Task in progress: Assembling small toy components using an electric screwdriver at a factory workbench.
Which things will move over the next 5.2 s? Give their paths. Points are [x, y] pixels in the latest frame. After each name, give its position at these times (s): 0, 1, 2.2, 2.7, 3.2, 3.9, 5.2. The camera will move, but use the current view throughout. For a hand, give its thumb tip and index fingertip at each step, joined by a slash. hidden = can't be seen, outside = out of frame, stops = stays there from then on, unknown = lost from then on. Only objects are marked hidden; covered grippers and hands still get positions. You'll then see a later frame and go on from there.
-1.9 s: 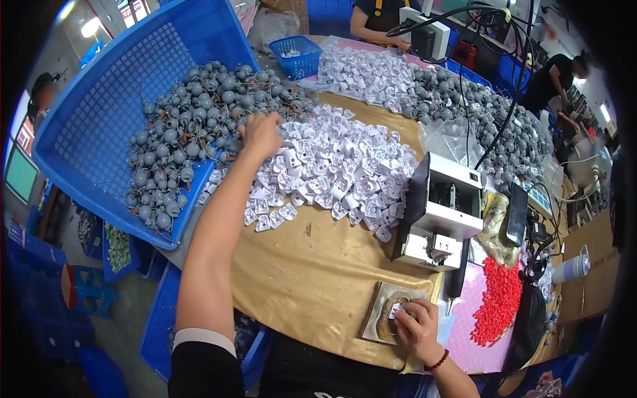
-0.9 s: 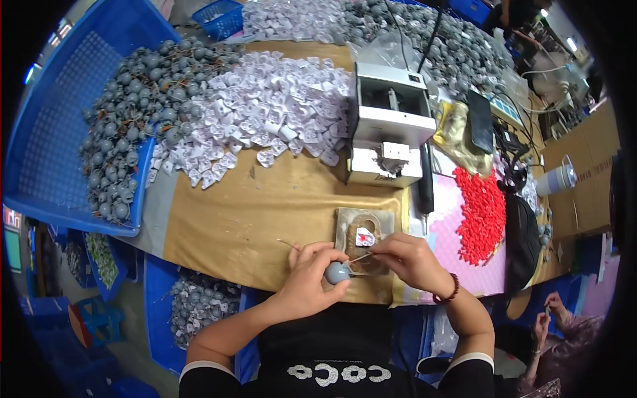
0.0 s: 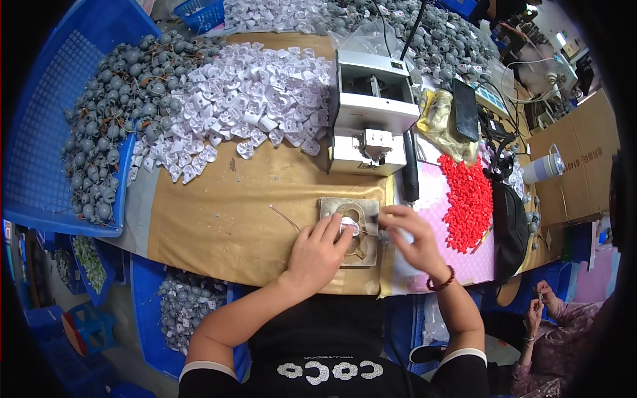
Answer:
black electric screwdriver: [410, 167] [410, 167] [413, 163] [470, 88] [439, 149] [438, 183] [408, 166]
gray toy body with cord: [348, 247] [379, 208] [354, 223] [355, 221] [354, 221] [351, 218] [356, 225]
left hand: [336, 249]/[349, 228] [336, 247]/[348, 230] [347, 234]/[349, 217] stops
right hand: [390, 236]/[382, 222] [375, 226]/[378, 209] [406, 157]/[418, 139] [403, 104]/[430, 69] [368, 188]/[402, 127] [363, 210]/[399, 148] [410, 178]/[416, 164]

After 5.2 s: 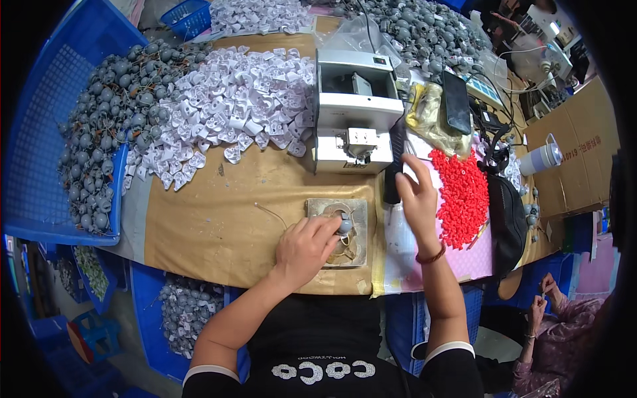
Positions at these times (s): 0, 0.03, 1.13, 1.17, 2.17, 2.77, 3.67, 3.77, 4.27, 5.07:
gray toy body with cord: hidden hidden hidden hidden hidden hidden hidden hidden [186, 115] [237, 156]
white plastic housing: hidden hidden hidden hidden [263, 210] [301, 217] [337, 227] stops
left hand: [334, 238]/[336, 220] [334, 239]/[336, 221] [275, 164]/[278, 142] [279, 157]/[281, 136] [258, 217]/[266, 202] [300, 226]/[301, 216] [155, 147]/[144, 129] [156, 146]/[146, 129] [184, 133]/[184, 116] [237, 148]/[238, 147]
right hand: [399, 175]/[404, 160] [389, 185]/[393, 170] [435, 170]/[429, 159] [436, 172]/[430, 160] [425, 207]/[427, 201] [397, 224]/[400, 219] [347, 238]/[342, 223] [351, 236]/[348, 216] [372, 222]/[371, 208] [369, 232]/[368, 222]

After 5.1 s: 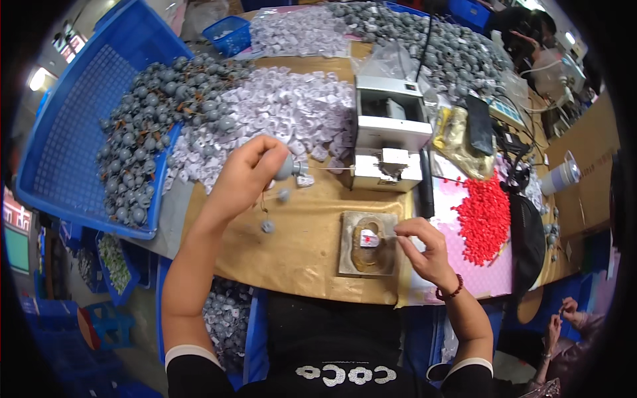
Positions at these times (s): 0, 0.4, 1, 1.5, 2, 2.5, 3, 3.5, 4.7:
black electric screwdriver: [425, 184] [425, 184] [425, 184] [425, 184] [425, 184] [425, 184] [425, 184] [425, 184] [426, 97]
gray toy body with cord: [285, 166] [360, 277] [344, 285] [351, 270] [410, 246] [409, 246] [385, 228] [373, 229] [373, 232]
gray toy body with cord: [268, 227] [232, 211] stops
left hand: [286, 159]/[285, 159] [343, 272]/[372, 280] [362, 289]/[366, 259] [355, 273]/[360, 259] [351, 262]/[363, 239] [355, 256]/[368, 239] [355, 256]/[366, 242] [362, 254]/[368, 234] [367, 246]/[369, 228]
right hand: [398, 243]/[397, 233] [374, 256]/[364, 227] [386, 276]/[378, 262] [380, 250]/[372, 239] [376, 262]/[370, 247] [407, 253]/[409, 240] [386, 238]/[382, 224] [373, 238]/[378, 211] [390, 120]/[406, 85]

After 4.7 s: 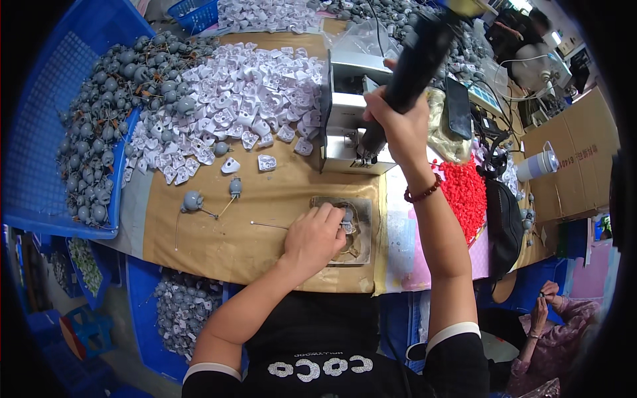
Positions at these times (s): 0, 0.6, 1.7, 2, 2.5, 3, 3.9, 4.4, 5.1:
black electric screwdriver: [410, 75] [417, 164] [428, 156] [413, 147] [405, 163] stops
gray toy body with cord: [192, 201] [192, 201] [192, 201] [192, 201] [192, 201] [192, 201] [192, 201] [191, 207] [308, 248]
white plastic housing: [267, 162] [267, 162] [267, 162] [267, 162] [267, 162] [267, 162] [344, 228] [333, 225] [350, 230]
left hand: [340, 234]/[342, 215] [339, 231]/[339, 216] [338, 232]/[337, 213] [342, 235]/[343, 216] [339, 236]/[343, 219] [225, 247]/[226, 230] [342, 238]/[348, 212] [193, 216]/[193, 195] [308, 260]/[319, 244]
right hand: [367, 98]/[387, 62] [350, 199]/[374, 150] [368, 192]/[390, 141] [412, 165]/[417, 150] [358, 186]/[356, 185] [421, 169]/[420, 164] [392, 195]/[395, 188] [339, 239]/[339, 230] [352, 259]/[336, 233]

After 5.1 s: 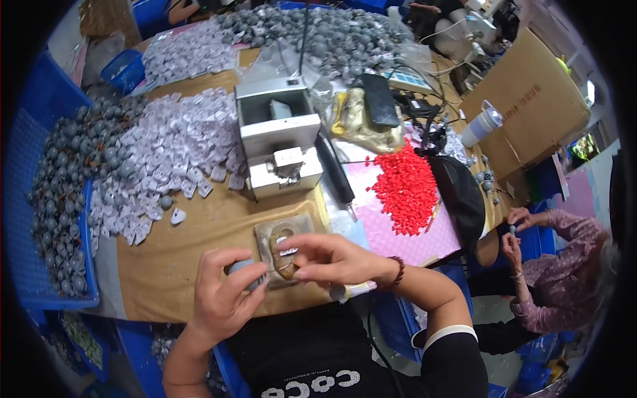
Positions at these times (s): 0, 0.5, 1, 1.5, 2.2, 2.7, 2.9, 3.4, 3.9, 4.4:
black electric screwdriver: [334, 171] [334, 171] [334, 171] [334, 171] [334, 171] [334, 171] [334, 171] [326, 153] [355, 127] [341, 121]
gray toy body with cord: [245, 273] [274, 277] [301, 259] [326, 241] [291, 235] [287, 235] stops
left hand: [258, 284]/[257, 267] [285, 282]/[278, 265] [275, 269]/[277, 246] [284, 264]/[285, 246] [284, 268]/[287, 251] [286, 255]/[284, 240] stops
right hand: [297, 273]/[277, 254] [302, 258]/[290, 249] [308, 265]/[294, 251] [330, 244]/[328, 231] [294, 238]/[296, 233] [285, 245]/[290, 218] [301, 216]/[302, 197] [320, 162]/[332, 144] [310, 156]/[330, 111] [292, 154]/[310, 105]

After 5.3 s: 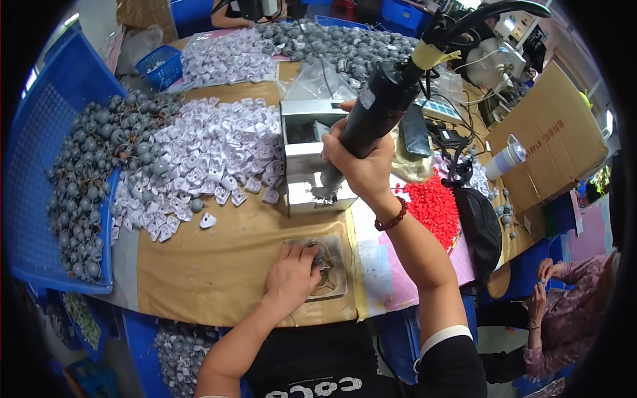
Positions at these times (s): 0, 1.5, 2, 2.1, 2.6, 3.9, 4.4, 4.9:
black electric screwdriver: [370, 119] [348, 246] [360, 218] [381, 180] [365, 194] stops
white plastic housing: [207, 221] [207, 221] [207, 221] [207, 221] [207, 221] [204, 220] [209, 253] [318, 265]
left hand: [315, 270]/[312, 252] [314, 265]/[310, 252] [312, 268]/[309, 254] [310, 269]/[306, 251] [312, 273]/[312, 255] [211, 232]/[212, 221] [210, 259]/[206, 249] [317, 277]/[318, 265]
right hand: [326, 140]/[341, 106] [309, 266]/[313, 243] [317, 248]/[324, 219] [340, 207]/[350, 186] [347, 230]/[346, 220] [403, 216]/[397, 211] [399, 225]/[395, 221] [359, 249]/[360, 245]

